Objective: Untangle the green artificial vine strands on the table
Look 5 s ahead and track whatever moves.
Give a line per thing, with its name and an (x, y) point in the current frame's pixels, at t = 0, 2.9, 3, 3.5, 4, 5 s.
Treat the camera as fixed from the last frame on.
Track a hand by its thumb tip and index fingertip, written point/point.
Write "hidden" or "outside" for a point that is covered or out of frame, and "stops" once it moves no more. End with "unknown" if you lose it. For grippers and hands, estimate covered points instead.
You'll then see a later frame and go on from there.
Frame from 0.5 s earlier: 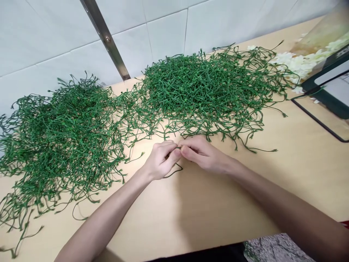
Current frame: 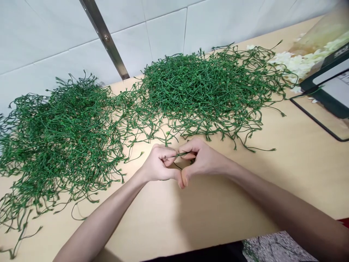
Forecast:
single green vine strand: (178, 159) (174, 170) stops
left hand: (194, 180)/(161, 164) (73, 112)/(71, 98) (46, 102)/(25, 77) unknown

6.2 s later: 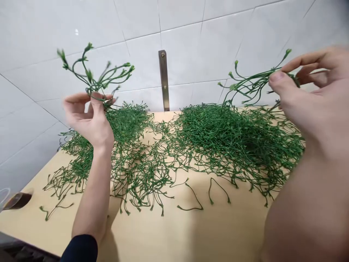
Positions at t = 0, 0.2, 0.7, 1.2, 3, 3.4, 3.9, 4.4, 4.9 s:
tangled bunch of green vine strands: (256, 84) (250, 87) (215, 107) (183, 111) (137, 102) (142, 107) (186, 140) (214, 185) (205, 179)
small bunch of green vine strands: (97, 76) (68, 78) hidden hidden hidden hidden hidden hidden hidden
left hand: (102, 89)/(91, 98) (77, 84)/(68, 98) (141, 116)/(137, 116) (164, 121)/(163, 119) (106, 94)/(104, 87) (110, 99)/(112, 91) (158, 134)/(154, 130) (168, 238)/(188, 197) (228, 203)/(225, 198)
right hand: (267, 81)/(270, 72) (266, 80)/(267, 71) (220, 96)/(223, 94) (197, 122)/(204, 105) unknown

